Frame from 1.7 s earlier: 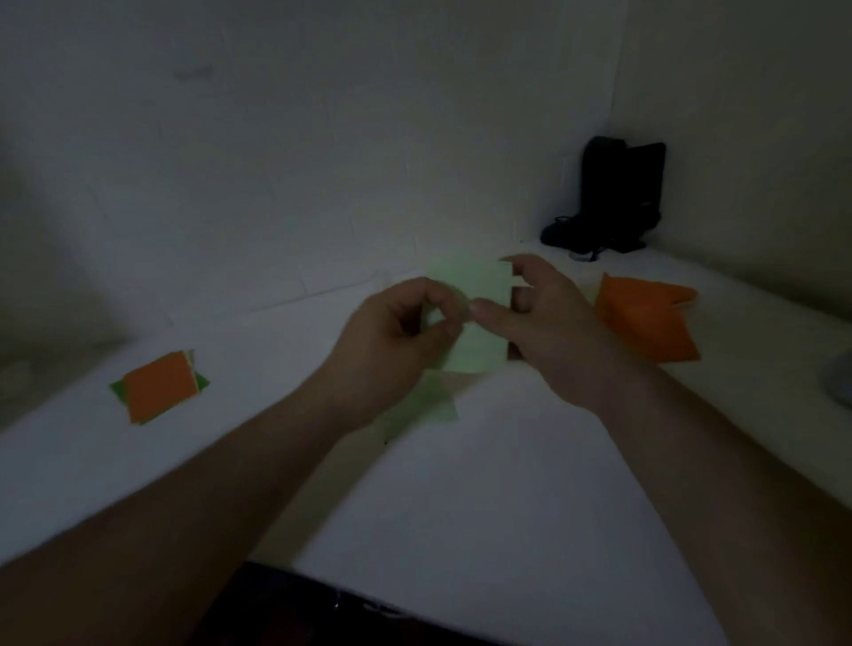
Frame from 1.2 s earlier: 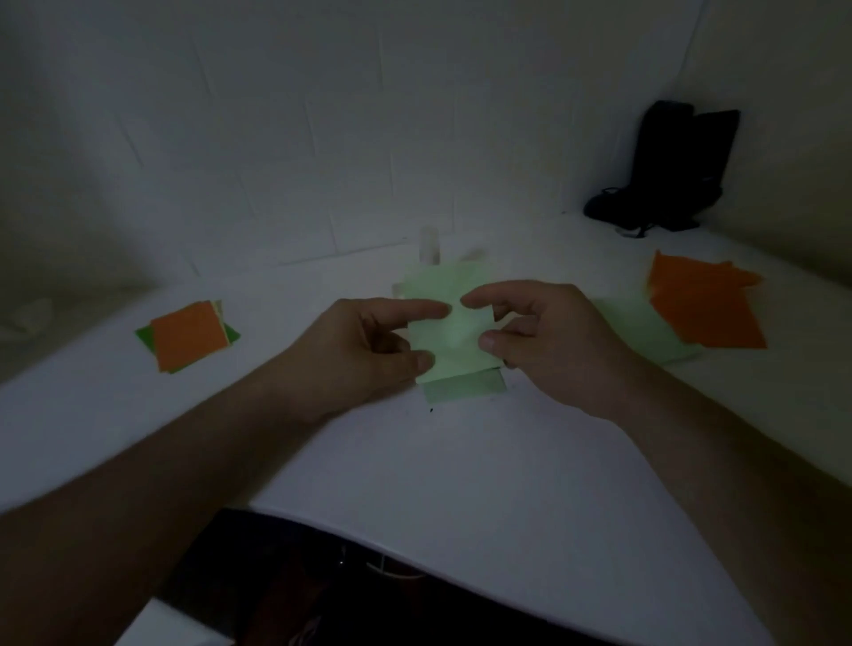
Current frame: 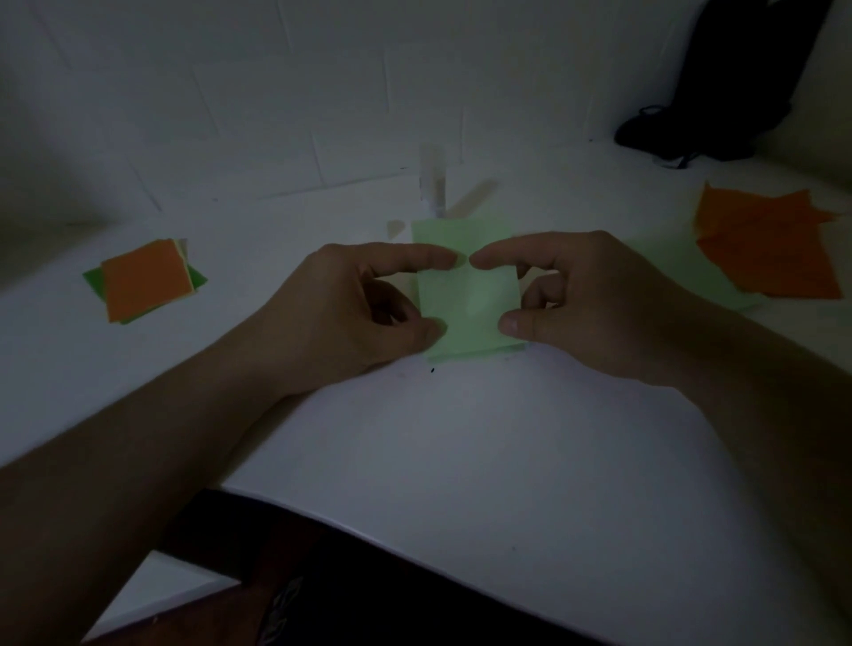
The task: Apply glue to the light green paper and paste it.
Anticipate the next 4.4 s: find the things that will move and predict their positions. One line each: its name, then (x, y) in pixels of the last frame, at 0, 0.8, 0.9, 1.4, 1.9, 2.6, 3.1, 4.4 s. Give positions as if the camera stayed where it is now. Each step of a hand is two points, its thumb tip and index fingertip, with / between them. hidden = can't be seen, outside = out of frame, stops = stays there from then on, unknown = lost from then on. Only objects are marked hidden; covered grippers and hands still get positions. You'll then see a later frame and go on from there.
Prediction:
light green paper square: (469, 288) (467, 293) (467, 294) (467, 294) (467, 296) (462, 291) (464, 294) (447, 293)
left hand: (438, 329)/(453, 260) (438, 334)/(455, 264) (440, 334)/(457, 264) (440, 338)/(458, 265) (438, 340)/(458, 266) (441, 346)/(456, 258) (446, 342)/(457, 256) (458, 349)/(436, 255)
right hand: (501, 323)/(473, 260) (499, 330)/(471, 263) (499, 330)/(472, 262) (497, 334)/(468, 266) (495, 336)/(464, 266) (461, 350)/(506, 300) (497, 304)/(532, 281) (434, 336)/(487, 323)

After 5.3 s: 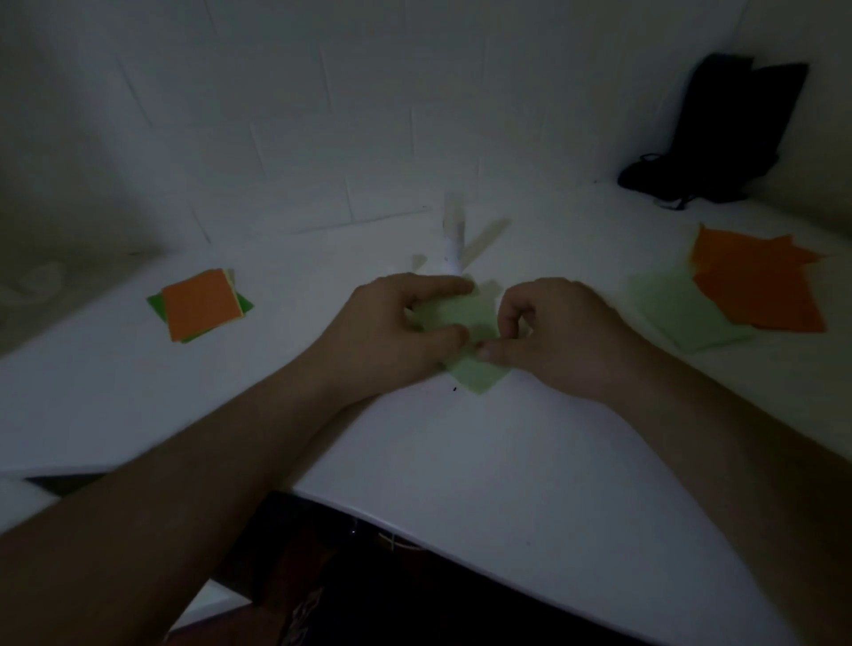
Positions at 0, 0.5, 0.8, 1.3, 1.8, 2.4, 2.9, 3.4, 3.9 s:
light green paper square: (477, 333) (466, 348) (470, 351) (476, 347) (485, 351) (481, 356) (476, 361) (469, 356) (482, 375)
left hand: (466, 332)/(471, 283) (443, 327)/(466, 316) (442, 326)/(466, 313) (456, 336)/(467, 308) (458, 339)/(466, 306) (459, 342)/(464, 303) (462, 343)/(464, 302) (436, 321)/(466, 294) (457, 343)/(466, 294)
right hand: (471, 353)/(499, 336) (468, 364)/(488, 356) (466, 347)/(490, 344) (473, 360)/(514, 328) (496, 309)/(532, 305) (479, 330)/(516, 329) (463, 344)/(491, 339) (456, 393)/(487, 346) (453, 372)/(497, 342)

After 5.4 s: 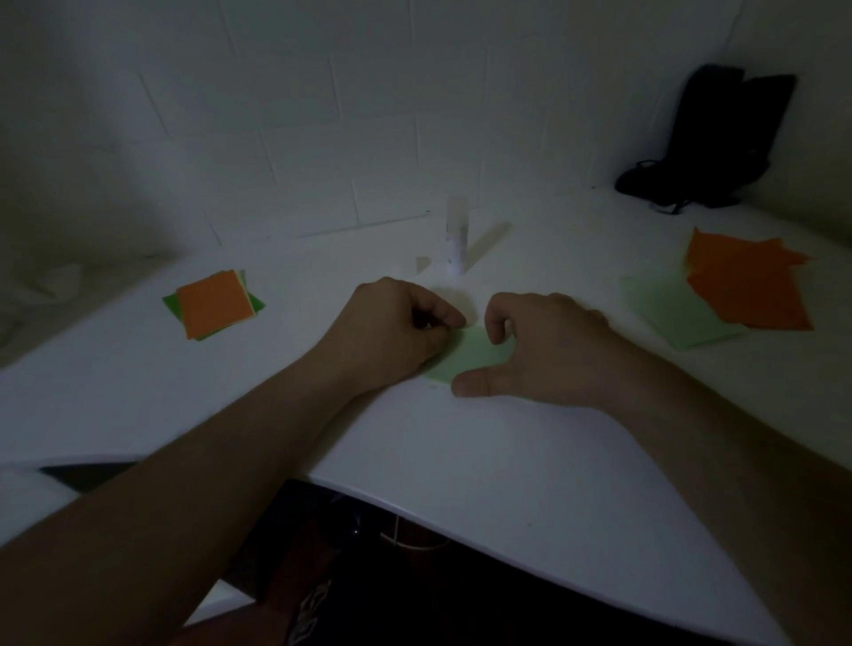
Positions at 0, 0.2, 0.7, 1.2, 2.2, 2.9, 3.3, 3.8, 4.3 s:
light green paper square: (479, 356) (482, 365) (479, 361) (485, 369) (485, 368) (470, 379) (456, 371) (488, 365) (500, 351)
left hand: (445, 328)/(463, 320) (447, 326)/(465, 318) (450, 330)/(464, 319) (447, 333)/(462, 319) (450, 333)/(463, 320) (424, 368)/(449, 326) (418, 341)/(443, 343) (434, 336)/(444, 324) (467, 335)/(460, 296)
right hand: (449, 375)/(499, 344) (468, 311)/(507, 335) (434, 375)/(499, 342) (457, 340)/(493, 328) (461, 324)/(493, 327) (422, 346)/(483, 334) (426, 330)/(477, 338) (470, 276)/(495, 300) (474, 288)/(487, 303)

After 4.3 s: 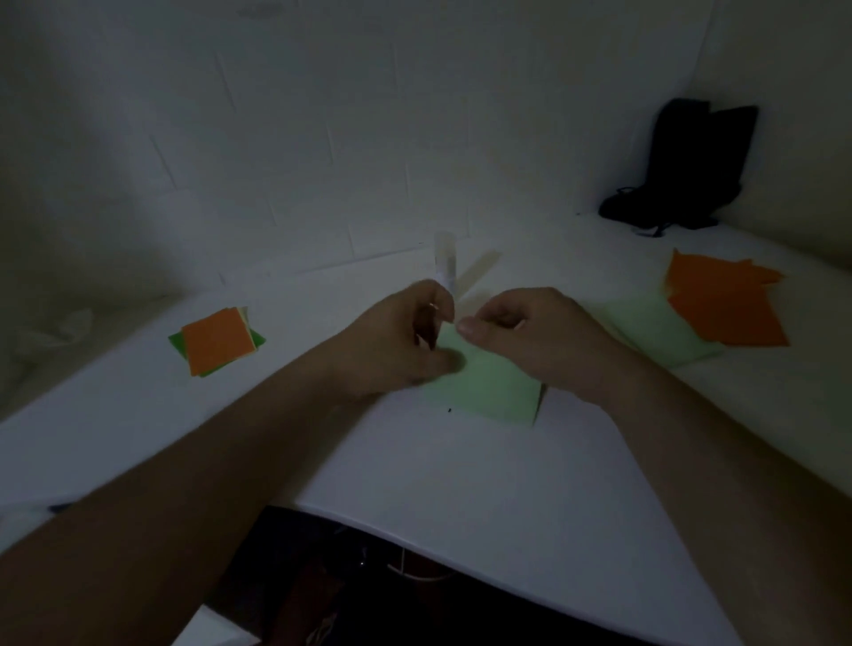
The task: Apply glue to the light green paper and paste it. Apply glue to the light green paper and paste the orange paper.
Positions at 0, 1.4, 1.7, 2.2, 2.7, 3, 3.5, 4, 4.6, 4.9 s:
light green paper square: (487, 377) (473, 315) (472, 310) (413, 334) (281, 281) (233, 302) (231, 331) (243, 326) (252, 334) (252, 334)
left hand: (455, 363)/(448, 326) (428, 276)/(421, 313) (414, 269)/(413, 299) (368, 273)/(388, 278) (235, 300)/(238, 304) (180, 307)/(181, 287) (186, 332)/(172, 290) (190, 313)/(212, 311) (624, 321)/(621, 288) (638, 310)/(606, 317)
right hand: (459, 319)/(474, 331) (512, 256)/(524, 299) (516, 254)/(526, 299) (441, 333)/(444, 324) (309, 274)/(311, 288) (255, 299)/(264, 320) (243, 322)/(258, 326) (325, 298)/(352, 308) (677, 289)/(655, 286) (668, 295)/(654, 284)

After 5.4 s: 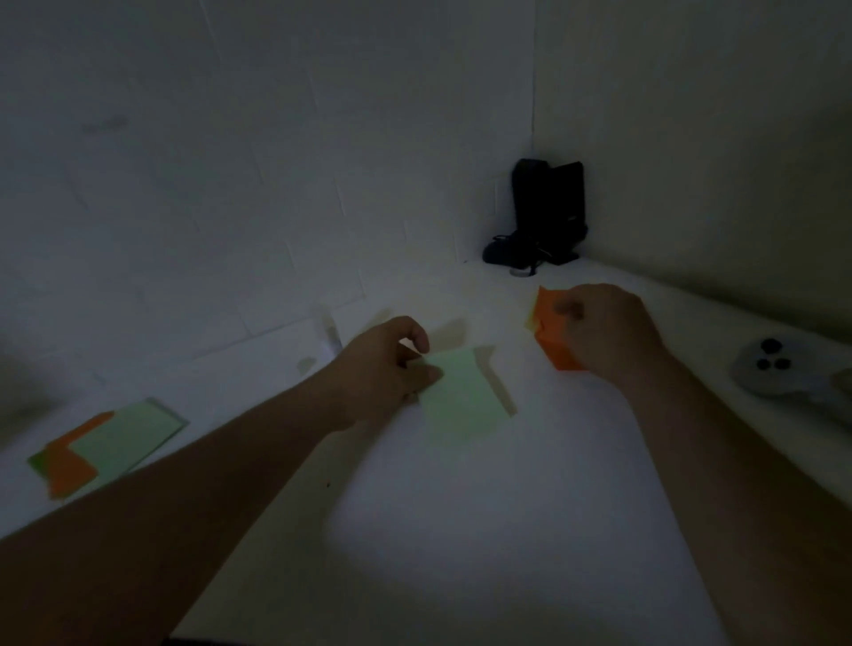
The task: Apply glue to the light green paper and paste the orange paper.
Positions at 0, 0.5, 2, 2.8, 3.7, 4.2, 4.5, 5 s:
light green paper square: (462, 397) (470, 407) (345, 442) (345, 442) (345, 442) (350, 441) (367, 465) (374, 466)
orange paper square: (559, 336) (565, 335) (384, 376) (427, 336) (393, 359) (363, 379) stops
glue bottle: (328, 332) (328, 332) (328, 332) (328, 332) (356, 346) (393, 302) (371, 338) (361, 376)
left hand: (436, 371)/(420, 359) (443, 377)/(454, 375) (334, 362)/(328, 359) (280, 345)/(295, 334) (335, 349)/(324, 353) (321, 437)/(330, 423) (341, 492)/(357, 443) (338, 489)/(356, 454)
right hand: (568, 318)/(557, 311) (539, 372)/(581, 301) (362, 363)/(349, 320) (418, 354)/(424, 315) (335, 369)/(326, 306) (372, 294)/(365, 310) (336, 322)/(350, 355) (327, 366)/(364, 392)

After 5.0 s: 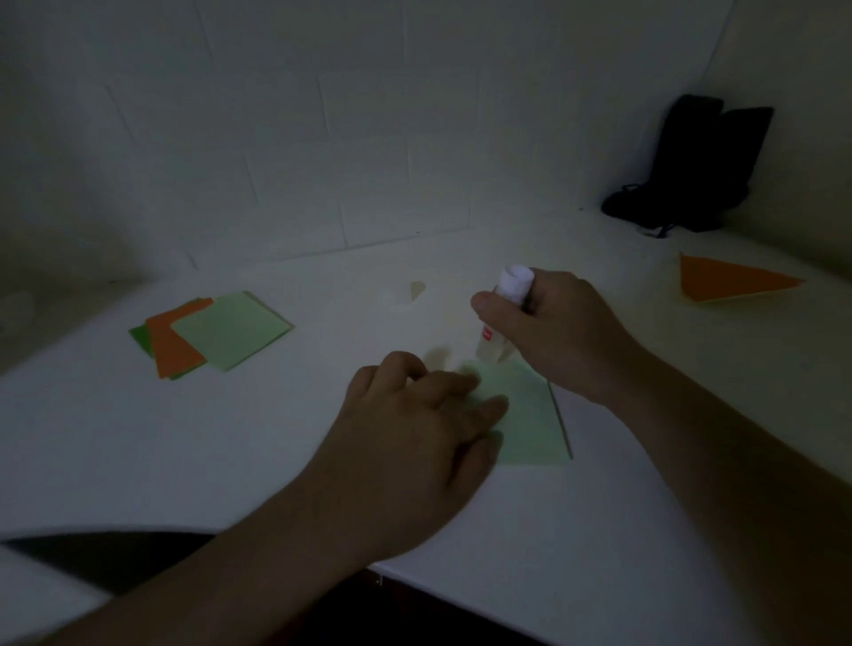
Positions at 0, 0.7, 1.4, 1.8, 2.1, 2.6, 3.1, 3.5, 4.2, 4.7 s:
light green paper square: (519, 416) (522, 423) (519, 407) (503, 398) (504, 399) (506, 402) (507, 401) (507, 401) (505, 406) (506, 414)
glue bottle: (503, 313) (474, 326) (529, 321) (535, 318) (517, 325) (498, 327) (529, 328) (551, 327) (484, 324) (469, 326)
left hand: (490, 433)/(496, 398) (490, 433)/(501, 399) (496, 425)/(486, 407) (455, 364)/(446, 368) (483, 382)/(451, 349) (483, 383)/(461, 347) (485, 382)/(472, 344) (483, 382)/(474, 346) (480, 381)/(461, 370) (480, 375)/(432, 376)
right hand: (480, 294)/(514, 331) (448, 316)/(471, 345) (497, 281)/(495, 297) (500, 273)/(493, 294) (482, 292)/(498, 327) (470, 317)/(475, 298) (496, 316)/(511, 336) (520, 321)/(541, 341) (458, 317)/(483, 341) (434, 327)/(452, 334)

